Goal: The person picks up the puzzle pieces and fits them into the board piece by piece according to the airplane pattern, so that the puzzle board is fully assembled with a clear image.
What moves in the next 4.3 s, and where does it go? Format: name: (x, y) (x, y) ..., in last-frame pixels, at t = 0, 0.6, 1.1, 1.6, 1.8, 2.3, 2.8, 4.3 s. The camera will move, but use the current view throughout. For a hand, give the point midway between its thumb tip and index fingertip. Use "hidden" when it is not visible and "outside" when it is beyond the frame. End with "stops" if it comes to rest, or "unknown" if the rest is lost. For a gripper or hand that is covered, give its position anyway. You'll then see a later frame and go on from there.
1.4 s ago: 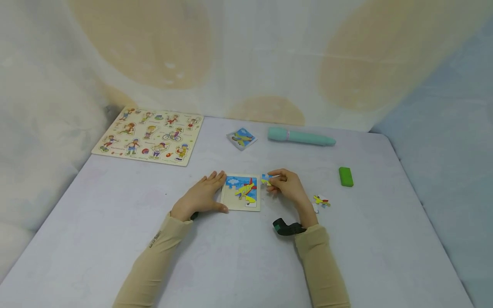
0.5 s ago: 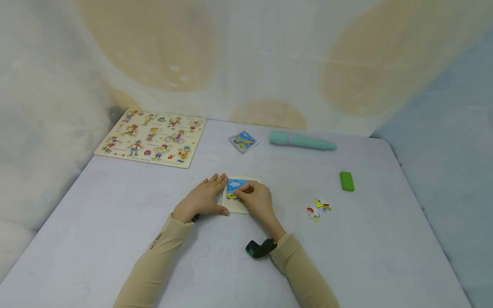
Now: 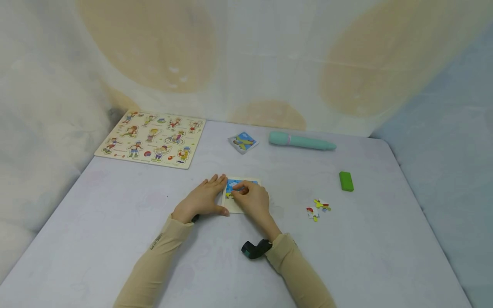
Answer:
yellow and white puzzle piece with red stripe: (322, 205) (322, 205) (322, 205) (322, 205) (321, 204) (320, 202) (329, 190) (313, 183)
right hand: (234, 191) (234, 192) (272, 177) (325, 191) (323, 198) (321, 201) (330, 192) (312, 185)

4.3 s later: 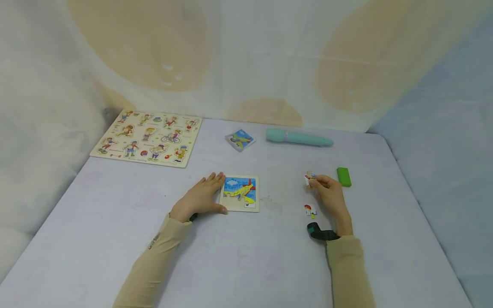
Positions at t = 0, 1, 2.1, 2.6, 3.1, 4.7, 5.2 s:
yellow and white puzzle piece with red stripe: (310, 179) (244, 198) (239, 202) stops
white puzzle piece with red patch: (310, 211) (310, 211) (310, 211) (310, 211) hidden (322, 210) (317, 199)
right hand: (310, 181) (245, 195) (237, 198) (236, 196) (278, 181) (316, 214) (305, 197)

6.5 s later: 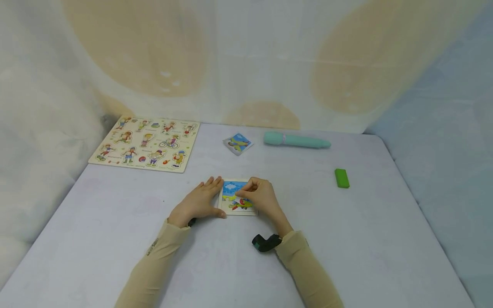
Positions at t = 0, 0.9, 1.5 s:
white puzzle piece with red patch: (243, 202) (228, 205) (228, 206)
right hand: (241, 193) (224, 200) (224, 199)

